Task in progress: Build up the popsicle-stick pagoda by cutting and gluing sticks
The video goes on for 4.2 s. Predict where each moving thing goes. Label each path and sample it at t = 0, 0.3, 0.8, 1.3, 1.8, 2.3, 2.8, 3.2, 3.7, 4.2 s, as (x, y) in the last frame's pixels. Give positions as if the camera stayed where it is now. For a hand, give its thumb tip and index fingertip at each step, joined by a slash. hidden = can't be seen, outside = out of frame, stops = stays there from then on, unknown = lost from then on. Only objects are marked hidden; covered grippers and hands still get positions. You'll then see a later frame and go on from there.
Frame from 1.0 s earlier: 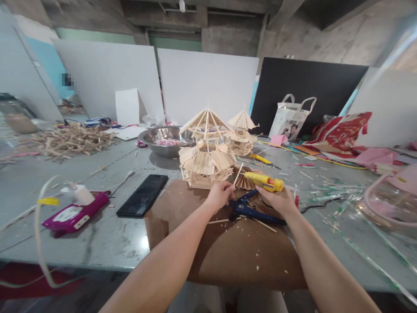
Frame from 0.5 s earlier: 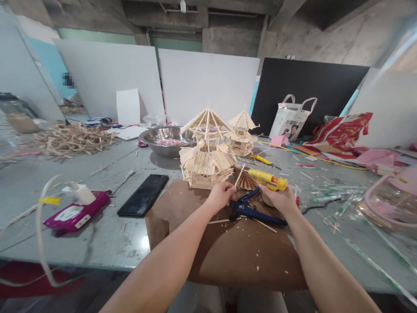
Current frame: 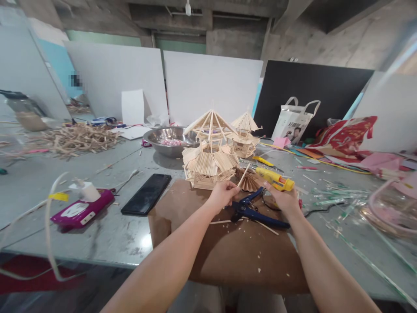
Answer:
thin wooden stick: (243, 177) (241, 173) (222, 155) (204, 139) (203, 137) stops
left hand: (240, 188)/(237, 191) (240, 186)/(235, 189) (224, 166)/(218, 168) (206, 147)/(199, 149) (204, 144)/(197, 145) (203, 141)/(197, 143) (203, 139)/(198, 143) stops

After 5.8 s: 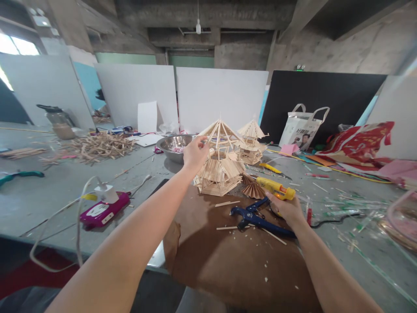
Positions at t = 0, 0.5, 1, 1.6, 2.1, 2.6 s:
thin wooden stick: (227, 203) (227, 203) (227, 203) (229, 206) (206, 155) (209, 147)
left hand: (210, 145)/(208, 140) (207, 145)/(206, 142) (224, 193)/(227, 194) (223, 206)/(222, 207) (208, 162)/(209, 157) (209, 153)/(208, 157)

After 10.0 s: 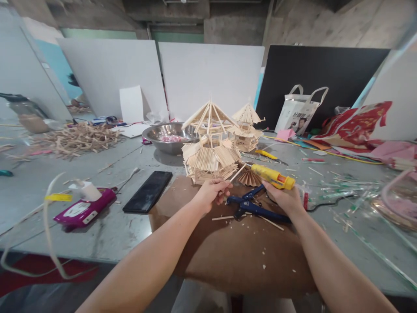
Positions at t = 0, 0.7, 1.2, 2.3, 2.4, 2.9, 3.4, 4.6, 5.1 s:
yellow hot glue gun: (275, 177) (272, 179) (275, 177) (264, 184) (264, 184) (261, 187) (260, 188) (202, 107) (199, 108)
thin wooden stick: (237, 174) (237, 174) (237, 173) (235, 172) (234, 172) (235, 172) (234, 171) (185, 151) (186, 151)
left hand: (230, 181)/(232, 187) (230, 181)/(231, 187) (231, 181)/(231, 187) (229, 180)/(231, 187) (229, 180)/(230, 187) (229, 180)/(230, 186) (228, 179)/(230, 186) (186, 160)/(193, 164) (187, 160)/(194, 164)
right hand: (263, 182)/(264, 178) (261, 183)/(261, 180) (263, 182)/(264, 177) (256, 188)/(257, 187) (256, 190)/(256, 188) (252, 192)/(256, 193) (252, 195)/(258, 197) (195, 118)/(213, 122) (194, 122)/(211, 122)

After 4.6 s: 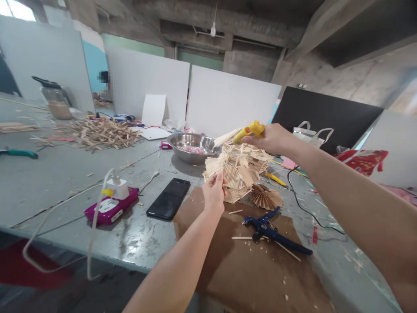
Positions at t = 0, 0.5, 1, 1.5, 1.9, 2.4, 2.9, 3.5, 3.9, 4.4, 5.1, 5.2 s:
yellow hot glue gun: (249, 132) (245, 132) (246, 132) (287, 150) (304, 194) stops
thin wooden stick: (222, 164) (222, 164) (222, 164) (219, 162) (226, 148) (233, 144) stops
left hand: (223, 173)/(226, 177) (223, 173)/(225, 177) (223, 173)/(225, 177) (221, 170)/(223, 174) (224, 151)/(223, 157) (229, 148)/(227, 152) (230, 147)/(228, 150) (230, 148)/(229, 151) (230, 149)/(230, 151) (231, 148)/(230, 152) (225, 146)/(227, 156) (222, 149)/(224, 159)
right hand: (244, 140)/(253, 144) (240, 142)/(250, 144) (240, 143)/(249, 145) (280, 154)/(279, 162) (316, 195)/(296, 200) (310, 197)/(295, 201) (308, 197)/(295, 201) stops

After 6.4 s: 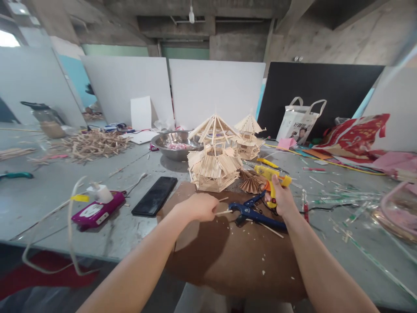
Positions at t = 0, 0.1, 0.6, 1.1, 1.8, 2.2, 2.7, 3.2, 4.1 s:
thin wooden stick: (223, 212) (220, 201) (192, 144) (199, 140) stops
left hand: (210, 214)/(213, 216) (209, 206)/(210, 207) (192, 152)/(192, 149) (199, 143)/(199, 147) (199, 141)/(199, 144) stops

